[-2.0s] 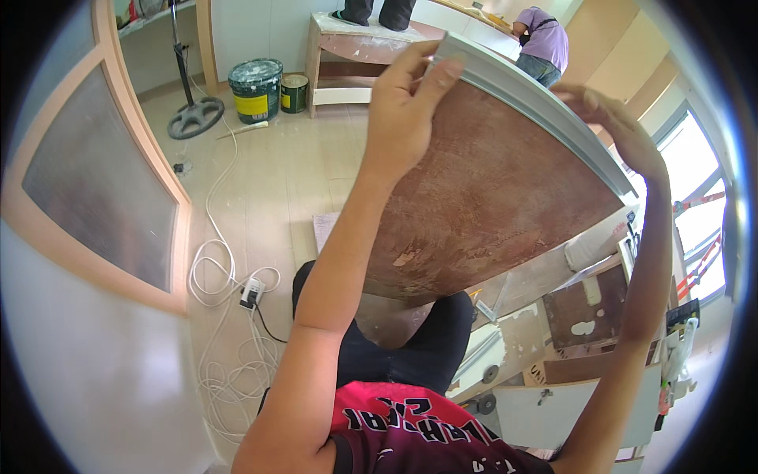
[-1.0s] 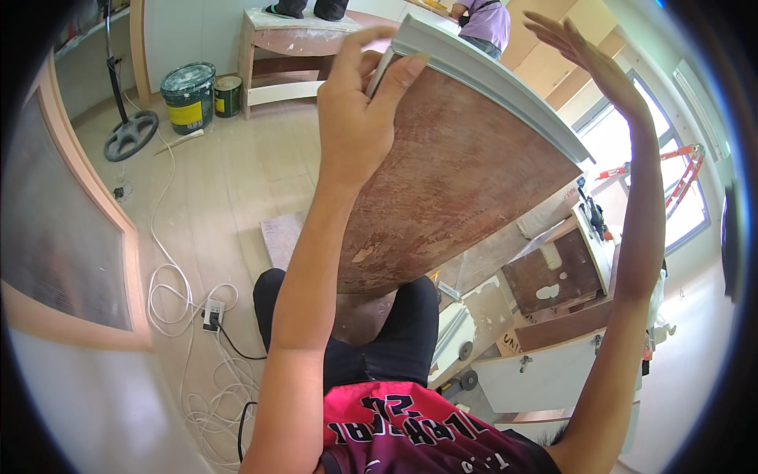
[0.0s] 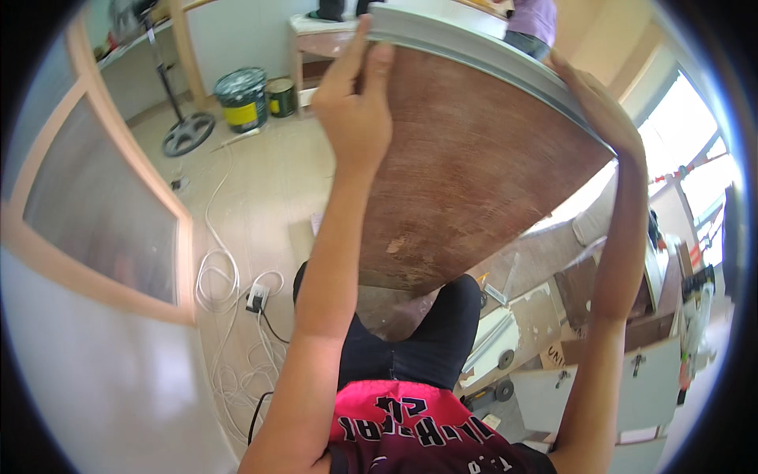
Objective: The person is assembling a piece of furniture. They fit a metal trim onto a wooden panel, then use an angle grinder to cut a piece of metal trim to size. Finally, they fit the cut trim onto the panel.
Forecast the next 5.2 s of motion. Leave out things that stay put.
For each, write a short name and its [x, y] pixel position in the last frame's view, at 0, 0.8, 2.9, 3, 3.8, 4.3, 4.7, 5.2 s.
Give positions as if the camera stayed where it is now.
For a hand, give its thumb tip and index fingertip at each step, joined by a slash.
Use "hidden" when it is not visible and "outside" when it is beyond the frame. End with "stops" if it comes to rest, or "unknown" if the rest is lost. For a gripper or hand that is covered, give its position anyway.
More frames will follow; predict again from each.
brown wooden panel: [468, 166] [497, 174] [554, 190] [552, 188] [556, 183] [557, 184] [556, 194] [558, 185]
silver metal trim: [497, 59] [510, 64] [576, 103] [574, 102] [580, 101] [583, 100] [582, 109] [588, 112]
scrap wood block: hidden hidden [487, 350] [493, 348] [627, 175] [620, 164] [607, 169] [512, 311]
left hand: [383, 51]/[361, 24] [331, 46]/[306, 36] [579, 132]/[565, 102] [577, 133]/[563, 103] [587, 135]/[568, 99] [589, 135]/[569, 98] [590, 141]/[570, 107] [589, 136]/[593, 122]
right hand: [550, 60]/[548, 67] [573, 131]/[583, 114] [498, 369]/[491, 363] [500, 370]/[493, 363] [630, 193]/[629, 170] [627, 189]/[619, 163] [613, 195]/[608, 174] [510, 319]/[515, 313]

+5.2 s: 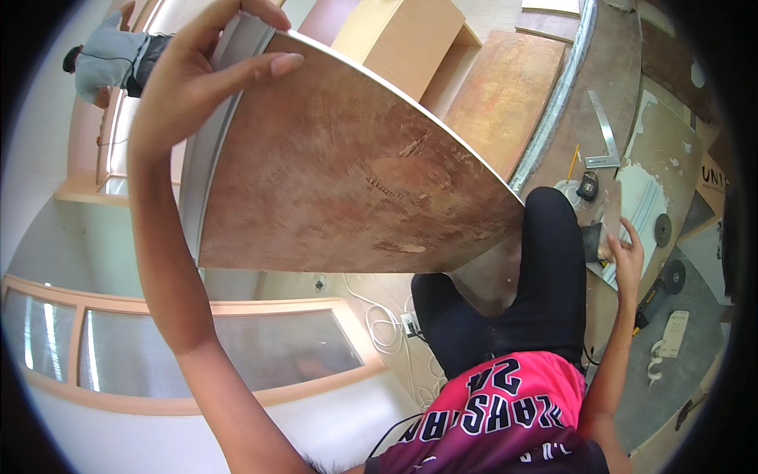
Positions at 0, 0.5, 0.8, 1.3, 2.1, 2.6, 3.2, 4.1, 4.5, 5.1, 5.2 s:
brown wooden panel: [349, 178] [375, 173] [364, 178] [335, 198] [281, 258] [274, 297] [272, 291] [279, 325] [287, 320] [291, 298] [296, 300]
silver metal trim: [207, 142] [208, 145] [208, 117] [208, 145] [210, 176] [202, 239] [195, 250] [198, 298] [204, 302] [200, 288] [202, 290]
scrap wood block: [610, 219] [616, 245] [624, 244] [619, 261] [107, 156] [495, 32] hidden hidden hidden hidden hidden
left hand: [288, 68]/[276, 36] [287, 63]/[266, 40] [262, 99]/[232, 40] [239, 161]/[207, 176] [231, 177]/[209, 184] [212, 237]/[158, 225] [199, 275]/[199, 254] [225, 329]/[187, 316] [234, 340]/[195, 327] [227, 325]/[192, 312] [229, 325]/[197, 316]
right hand: [610, 234]/[619, 216] [617, 263]/[627, 245] [618, 269]/[632, 251] [614, 283]/[623, 267] [100, 196]/[118, 120] [592, 74]/outside [602, 291]/[610, 281] [220, 284]/[193, 266] [238, 290]/[204, 263] [242, 286]/[183, 230] [246, 291]/[190, 232]

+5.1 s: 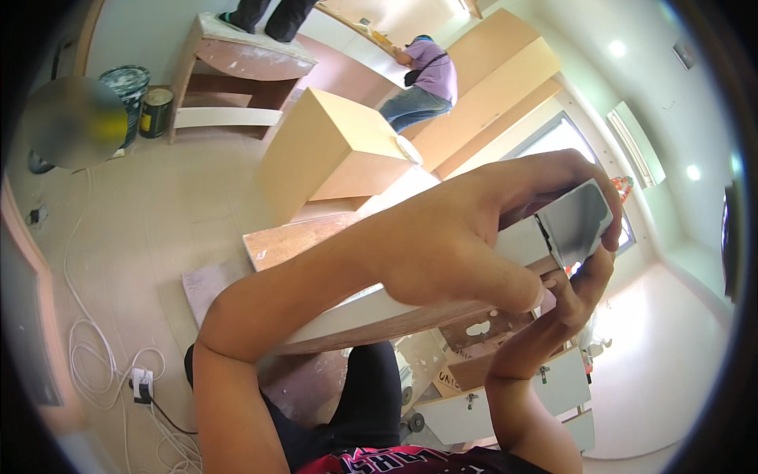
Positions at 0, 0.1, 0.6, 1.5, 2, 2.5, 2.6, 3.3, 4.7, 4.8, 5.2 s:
brown wooden panel: [391, 318] [370, 328] [375, 333] [366, 390] [402, 347] [378, 309] [375, 303] [296, 296] [246, 335] [246, 337] [237, 332]
silver metal trim: [577, 225] [582, 237] [560, 249] [607, 349] [508, 311] [462, 225] [438, 213] [452, 187] [334, 297] [334, 299] [329, 305]
left hand: [540, 301]/[611, 214] [537, 304]/[607, 232] [538, 318]/[615, 244] [548, 366]/[613, 285] [542, 181]/[621, 288] [612, 295]/[659, 245] [619, 304]/[670, 230] [358, 331]/[314, 292] [314, 358]/[314, 338] stops
right hand: [538, 278]/[581, 216] [537, 287]/[577, 224] [534, 296]/[582, 228] [527, 326]/[571, 265] [510, 302]/[556, 259] [541, 310]/[587, 233] [556, 313]/[597, 238] [566, 257]/[566, 241] [366, 333]/[365, 324] [365, 336]/[364, 328] [371, 342]/[374, 331]

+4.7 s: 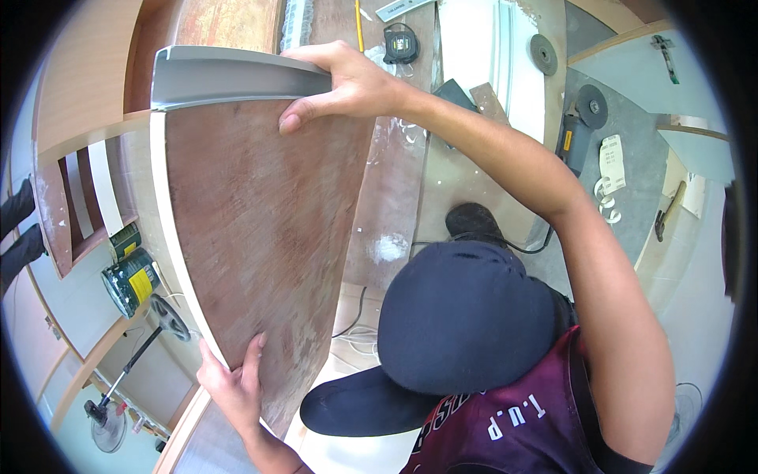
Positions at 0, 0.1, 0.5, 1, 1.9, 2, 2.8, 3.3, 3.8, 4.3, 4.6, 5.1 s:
brown wooden panel: [267, 237] [272, 233] [262, 246] [268, 217] [284, 211] [279, 214] [283, 202] [276, 217] [295, 211] stops
silver metal trim: [243, 76] [254, 72] [252, 97] [275, 89] [294, 86] [286, 89] [288, 81] [272, 97] [294, 92] stops
angle grinder: [576, 140] [576, 140] [576, 140] [576, 140] [576, 140] [576, 140] [576, 140] [576, 140] [586, 170] [554, 261] [515, 278] [519, 312]
left hand: [258, 338]/[220, 324] [265, 326]/[227, 311] [263, 316]/[227, 308] [194, 213]/[199, 219] [218, 195]/[206, 192] [219, 197]/[207, 194] [226, 192]/[213, 187] [208, 220]/[195, 212] [265, 222]/[249, 199] [514, 318]/[554, 234] [489, 345]/[506, 269] [502, 366]/[533, 310]
right hand: [280, 132]/[275, 93] [296, 125]/[293, 89] [336, 103]/[334, 48] [393, 135]/[402, 95] [343, 140]/[375, 97] [338, 144]/[372, 99] [454, 180]/[466, 126] [608, 150]/[628, 145] [580, 148]/[619, 147] [539, 337]/[547, 209] [613, 388]/[603, 252] [559, 341]/[487, 281]

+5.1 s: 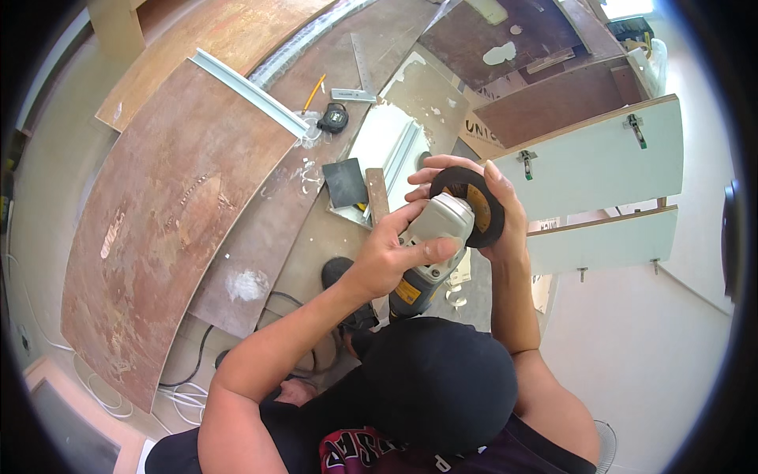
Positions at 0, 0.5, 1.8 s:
angle grinder: [432, 249] [457, 223] [399, 225]
left hand: [451, 240]/[453, 215] [473, 241]/[460, 213] [339, 194]/[404, 177]
right hand: [495, 158]/[427, 161] [519, 175]/[460, 166] [428, 192]/[436, 147]

